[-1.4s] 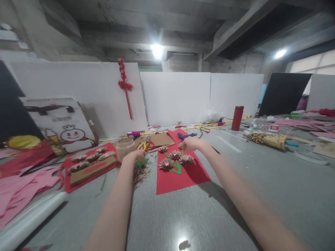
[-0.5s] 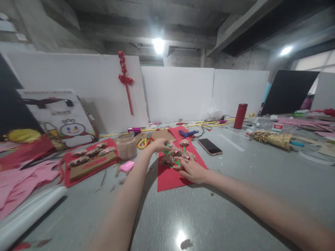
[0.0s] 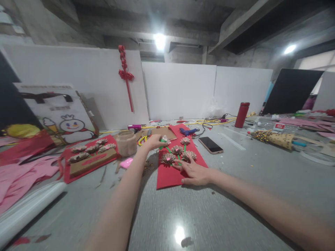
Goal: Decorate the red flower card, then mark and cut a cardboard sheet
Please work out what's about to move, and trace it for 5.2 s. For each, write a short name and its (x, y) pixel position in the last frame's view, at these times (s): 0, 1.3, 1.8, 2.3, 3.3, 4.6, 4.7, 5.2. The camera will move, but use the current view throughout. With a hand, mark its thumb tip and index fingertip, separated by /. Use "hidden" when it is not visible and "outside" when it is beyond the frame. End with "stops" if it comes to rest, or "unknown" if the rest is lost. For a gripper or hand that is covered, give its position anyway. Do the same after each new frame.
bag of green clay: (164, 141) (164, 140) (171, 138) (173, 138) (178, 137) (175, 131) stops
left hand: (167, 144)/(163, 142) (168, 142)/(164, 140) (174, 142)/(175, 137) (181, 143)/(179, 140) (177, 137)/(179, 137) (178, 137)/(175, 136) (178, 136)/(176, 135) (178, 138)/(177, 134)
right hand: (181, 183)/(173, 165) (187, 152)/(181, 150) (175, 134)/(175, 136) (183, 139)/(179, 138) (182, 134)/(179, 133) (181, 134)/(182, 135) (179, 132)/(182, 135) (179, 134)/(180, 136)

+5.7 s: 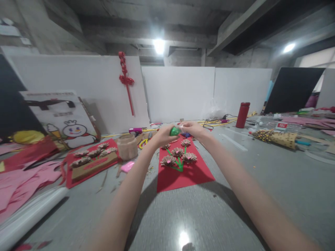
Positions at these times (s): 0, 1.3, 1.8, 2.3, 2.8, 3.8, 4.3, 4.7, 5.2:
bag of green clay: (175, 131) (176, 137) (173, 133) (171, 132) (174, 130) (174, 130) (173, 131) (168, 129) (167, 128)
left hand: (178, 137)/(177, 135) (177, 141)/(177, 137) (175, 137)/(174, 136) (176, 137)/(173, 137) (176, 136)/(175, 133) (176, 138)/(178, 130) (176, 139)/(177, 131) (173, 135)/(172, 129) (173, 134)/(171, 127)

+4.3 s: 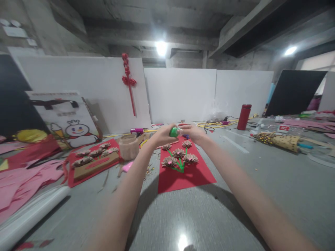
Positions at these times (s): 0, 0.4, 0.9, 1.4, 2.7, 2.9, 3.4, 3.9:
left hand: (177, 140)/(179, 132) (175, 136)/(174, 130) (174, 135)/(172, 128) (173, 136)/(172, 129) (173, 138)/(173, 133) stops

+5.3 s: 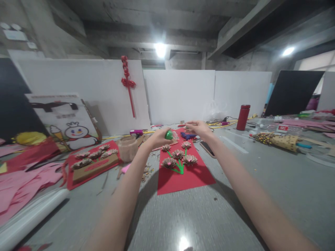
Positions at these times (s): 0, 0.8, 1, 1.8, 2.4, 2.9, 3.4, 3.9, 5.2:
bag of green clay: (169, 135) (170, 132) (170, 132) (165, 132) (167, 133) (172, 137) (171, 139) (172, 140) (143, 154)
left hand: (173, 142)/(171, 136) (176, 139)/(173, 132) (178, 137)/(174, 133) (173, 137)/(169, 131) (174, 140)/(169, 134) (179, 145)/(177, 138) (174, 130)/(174, 133) (174, 132)/(172, 133) (151, 145)/(147, 146)
right hand: (186, 126)/(185, 125) (181, 133)/(179, 128) (179, 135)/(179, 127) (182, 129)/(179, 127) (184, 129)/(179, 132) (175, 133)/(178, 136) (178, 130)/(180, 135) (176, 132)/(178, 136) (181, 135)/(182, 134)

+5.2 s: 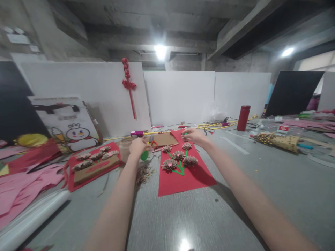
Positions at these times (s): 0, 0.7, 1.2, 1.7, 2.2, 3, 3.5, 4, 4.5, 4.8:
left hand: (152, 147)/(148, 147) (175, 139)/(175, 137) (181, 135)/(180, 137) (180, 136)/(182, 138) (171, 135)/(176, 127) (169, 129)/(178, 125) (159, 126)/(174, 124) (158, 125)/(175, 124) (170, 127)/(183, 124) (162, 123)/(180, 123)
right hand: (182, 136)/(183, 135) (178, 135)/(178, 134) (178, 132)/(179, 129) (179, 131)/(179, 131) (174, 137)/(168, 128) (170, 139)/(166, 129) (166, 142)/(160, 132) (171, 137)/(168, 127) (170, 138)/(165, 129) (172, 136)/(168, 125)

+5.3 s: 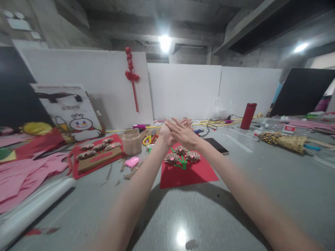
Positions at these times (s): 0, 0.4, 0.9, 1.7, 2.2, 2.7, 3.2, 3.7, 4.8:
left hand: (176, 120)/(188, 117) (167, 118)/(185, 119) (160, 118)/(175, 118) (166, 117)/(182, 119) (162, 118)/(177, 116) (163, 122)/(177, 120) (165, 125)/(179, 123) (164, 127)/(177, 125) (169, 128)/(181, 128)
right hand: (170, 134)/(164, 124) (176, 129)/(174, 119) (171, 135)/(165, 125) (175, 130)/(171, 124) (171, 135)/(168, 123) (173, 134)/(172, 123) (176, 136)/(170, 129) (174, 138)/(167, 132) (178, 133)/(177, 127)

